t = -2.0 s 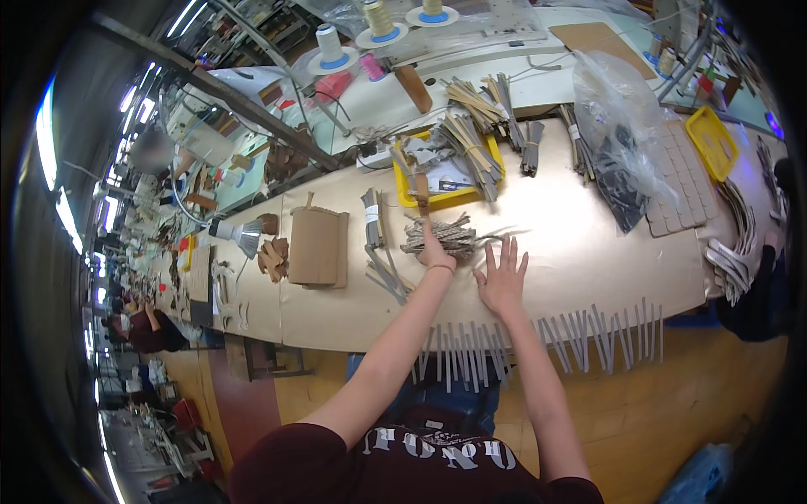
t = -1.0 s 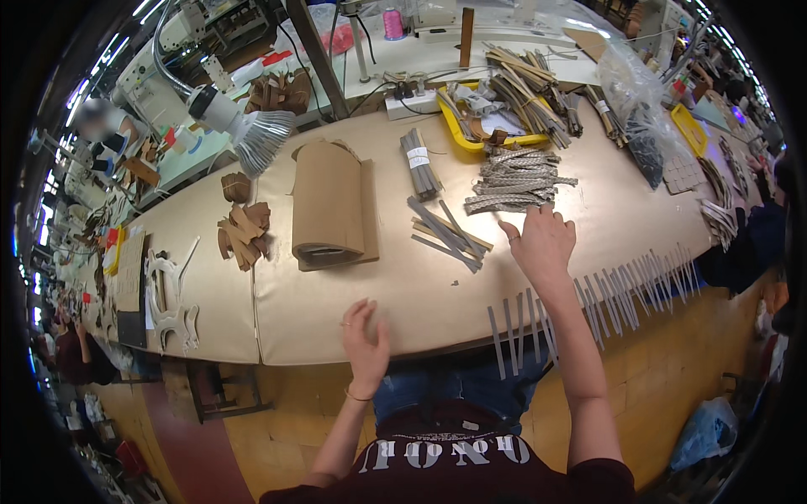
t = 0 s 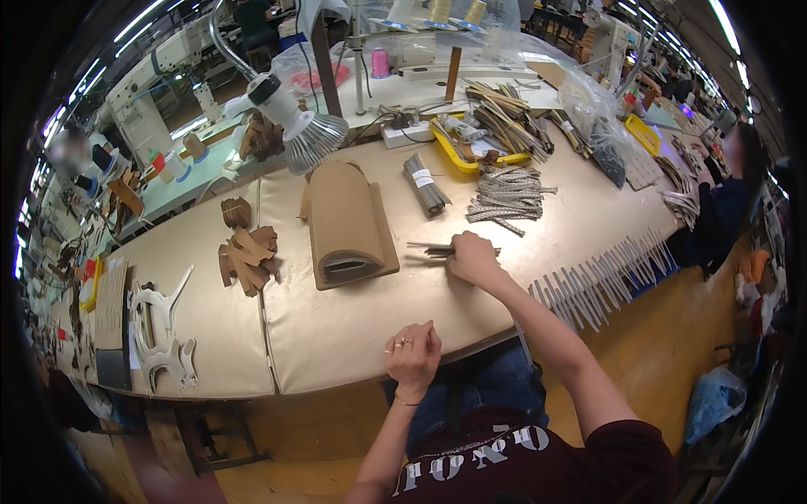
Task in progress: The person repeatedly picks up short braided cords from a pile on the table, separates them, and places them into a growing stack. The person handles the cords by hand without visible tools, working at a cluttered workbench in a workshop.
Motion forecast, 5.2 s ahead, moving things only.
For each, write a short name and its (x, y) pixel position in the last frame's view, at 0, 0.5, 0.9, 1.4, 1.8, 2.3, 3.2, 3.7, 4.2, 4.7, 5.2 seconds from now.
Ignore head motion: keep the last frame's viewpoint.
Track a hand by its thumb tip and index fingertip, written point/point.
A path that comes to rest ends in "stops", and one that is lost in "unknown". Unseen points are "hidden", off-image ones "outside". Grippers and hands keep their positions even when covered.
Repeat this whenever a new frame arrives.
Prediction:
bunch of loose grey and tan strips: (448, 252) (497, 235) (449, 192) (440, 137) (438, 131) (405, 159) (414, 163) stops
grey strip bundle with white band: (424, 181) (424, 181) (424, 181) (427, 141) stops
short silver braided cord: hidden hidden hidden hidden hidden hidden hidden hidden hidden (515, 203) (444, 254)
left hand: (428, 329)/(428, 324) (425, 330)/(427, 324) (427, 331)/(427, 327) (431, 337)/(431, 332) (428, 340)/(429, 334) (429, 341)/(432, 335) (430, 340)/(431, 334) (425, 335)/(424, 330) (431, 317)/(431, 309) (496, 238)/(485, 222) (416, 225)/(435, 232)
right hand: (453, 255)/(460, 252) (481, 237)/(486, 224) (435, 208)/(454, 206) (423, 159)/(440, 150) (417, 149)/(441, 135) (408, 178)/(417, 148) (406, 174)/(406, 169) (528, 221)/(530, 217) (501, 217)/(505, 207) (514, 202)/(518, 203) (463, 274)/(468, 294)

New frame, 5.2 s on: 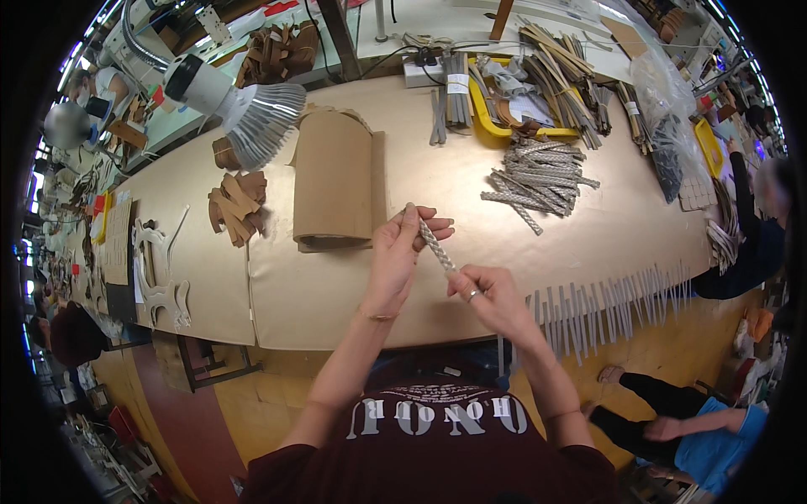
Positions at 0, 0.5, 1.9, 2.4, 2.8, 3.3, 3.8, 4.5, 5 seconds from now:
short silver braided cord: (436, 247) (446, 273) stops
short silver braided cord: hidden hidden hidden hidden (503, 235) (425, 283) (459, 248) stops
short silver braided cord: hidden hidden hidden hidden hidden hidden hidden (441, 261) (418, 259)
left hand: (410, 205)/(434, 214) (427, 251)/(422, 238) (433, 212)/(430, 199) (447, 273)/(450, 260) (456, 255)/(460, 235) (396, 257)/(413, 254) (418, 247)/(402, 224) (428, 242)/(441, 231) (376, 230)/(387, 221)
right hand: (453, 275)/(454, 295) (516, 234)/(526, 221) (526, 209)/(536, 200) (560, 184)/(562, 179) (520, 248)/(521, 244) (437, 323)/(445, 333) (546, 196)/(553, 187) (457, 297)/(451, 308) (429, 292)/(432, 300)

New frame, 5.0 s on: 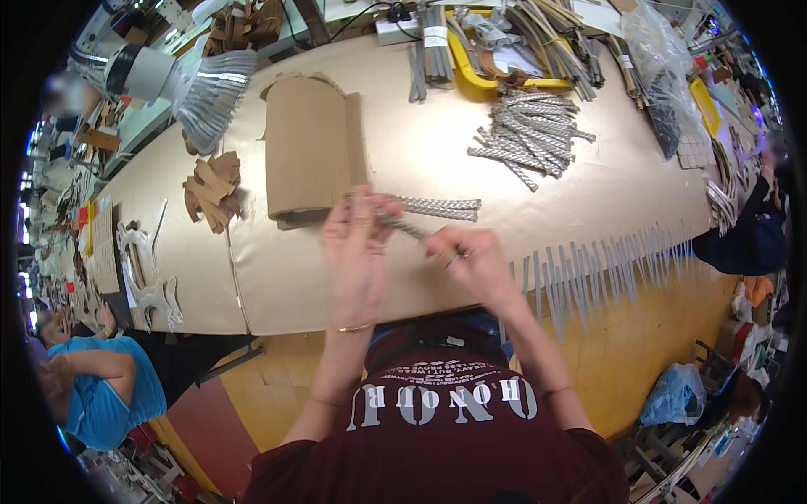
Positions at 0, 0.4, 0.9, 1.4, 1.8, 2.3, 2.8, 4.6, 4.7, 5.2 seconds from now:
short silver braided cord: (402, 227) (382, 248) (438, 228) (438, 228) (438, 228) (438, 228) (438, 228) (438, 228) (438, 228) hidden
small bunch of silver braided cords: hidden hidden hidden hidden hidden hidden hidden (494, 159) (486, 156) (428, 209)
left hand: (353, 199)/(366, 187) (337, 207)/(351, 199) (406, 215)/(396, 204) (397, 245)/(390, 229) (408, 208)/(428, 199) (394, 208)/(403, 201) (416, 230)/(412, 209) (428, 216)/(428, 197) (432, 208)/(434, 189) (418, 183)/(427, 162)
right hand: (418, 262)/(422, 270) (403, 288)/(405, 289) (500, 203)/(511, 191) (536, 136)/(547, 130) (448, 251)/(453, 250) (464, 253)/(469, 251) (520, 167)/(530, 157) (507, 182)/(518, 186) (499, 188)/(504, 194) (451, 237)/(441, 229)

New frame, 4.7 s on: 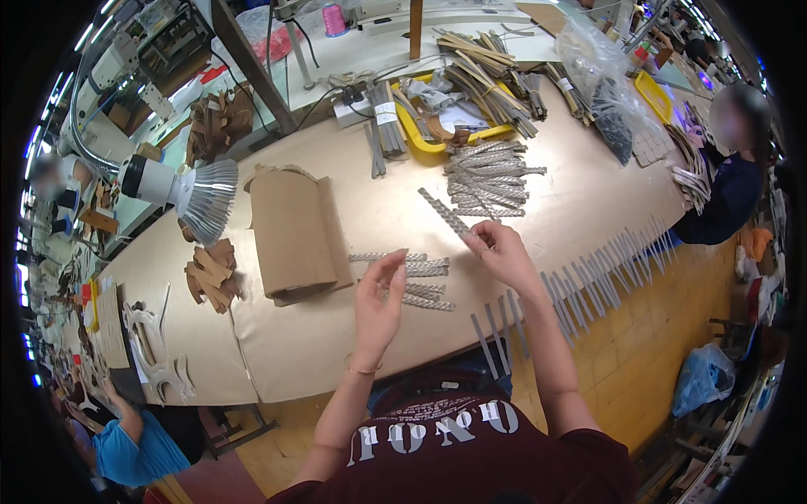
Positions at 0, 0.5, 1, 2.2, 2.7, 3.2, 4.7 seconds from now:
small bunch of silver braided cords: (446, 214) (394, 273) (391, 252) (402, 218) stops
short silver braided cord: hidden hidden hidden (408, 262) (371, 284) (377, 252) (401, 237)
short silver braided cord: hidden hidden hidden (477, 200) (477, 200) (477, 200) (489, 183)
left hand: (403, 270)/(404, 253) (387, 251)/(393, 230) (318, 224)/(322, 215) (399, 247)/(406, 234) (351, 254)/(361, 245) (357, 243)/(372, 228) (401, 292)/(405, 283)
right hand: (463, 240)/(470, 244) (424, 293)/(415, 287) (419, 277)/(424, 280) (415, 280)/(419, 294) (388, 303)/(388, 311) (399, 271)/(393, 296) (510, 199)/(515, 199)

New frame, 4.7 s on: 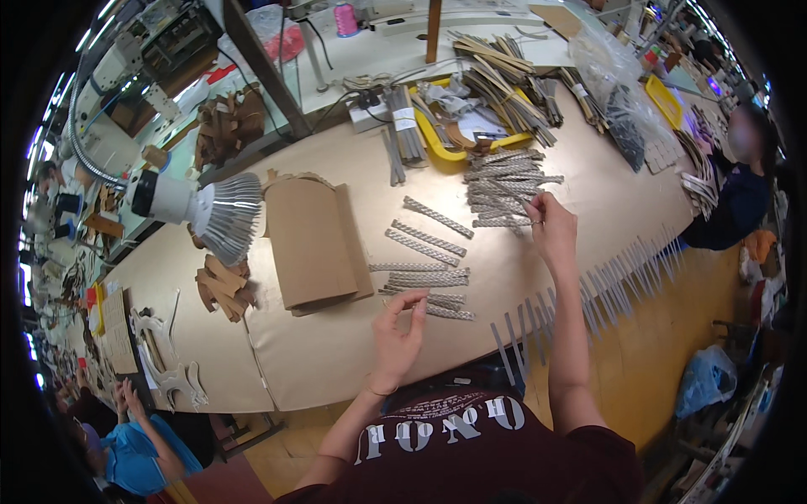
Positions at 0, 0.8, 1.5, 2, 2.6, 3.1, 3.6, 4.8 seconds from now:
short silver braided cord: (509, 193) (418, 281) (408, 248) hidden hidden hidden hidden hidden
small bunch of silver braided cords: hidden hidden (489, 214) (425, 281) (423, 258) (411, 255) (411, 255) hidden
small bunch of silver braided cords: hidden hidden hidden hidden hidden hidden (498, 180) (410, 289)
left hand: (423, 303)/(426, 293) (384, 254)/(399, 250) (447, 287)/(421, 253) (397, 252)/(420, 252) (391, 238)/(391, 226) (411, 272)/(391, 248) (425, 293)/(423, 278) (388, 248)/(412, 244)
right hand: (529, 208)/(534, 208) (442, 296)/(450, 300) (502, 233)/(509, 232) (446, 306)/(449, 315) (453, 277)/(460, 278) (518, 193)/(522, 178) (523, 192)/(523, 184) (429, 318)/(437, 341)

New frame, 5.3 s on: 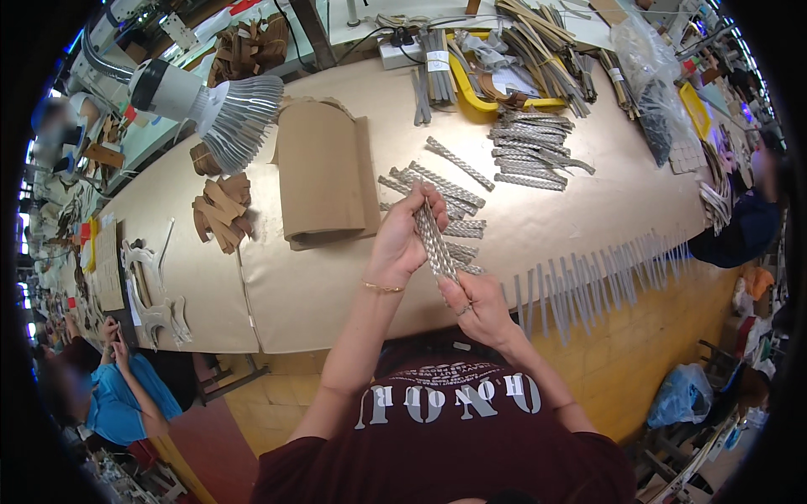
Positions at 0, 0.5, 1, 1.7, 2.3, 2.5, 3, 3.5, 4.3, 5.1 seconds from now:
small bunch of silver braided cords: (435, 242) (416, 191) (408, 178) (408, 178) (408, 178) (408, 178) (408, 178) hidden hidden hidden
small bunch of silver braided cords: hidden (533, 178) (523, 175) (512, 235) (464, 227) (445, 228) (438, 241) (412, 187) stops
small bunch of silver braided cords: hidden hidden hidden hidden hidden hidden hidden (519, 155) (511, 153) (547, 184)
left hand: (414, 181)/(424, 186) (402, 141)/(414, 140) (393, 167)/(372, 143) (521, 237)/(519, 201) (457, 191)/(480, 193) (438, 182)/(460, 194) (414, 186)/(423, 191) (406, 165)/(360, 137) (431, 229)/(428, 206) (431, 244)/(433, 228)
right hand: (441, 282)/(453, 295) (496, 217)/(506, 209) (527, 187)/(534, 172) (501, 243)/(501, 229) (471, 250)/(457, 268) (457, 263)/(450, 288) (448, 280)/(454, 289) (530, 165)/(538, 148) (526, 156)/(527, 148) (537, 185)/(533, 181)

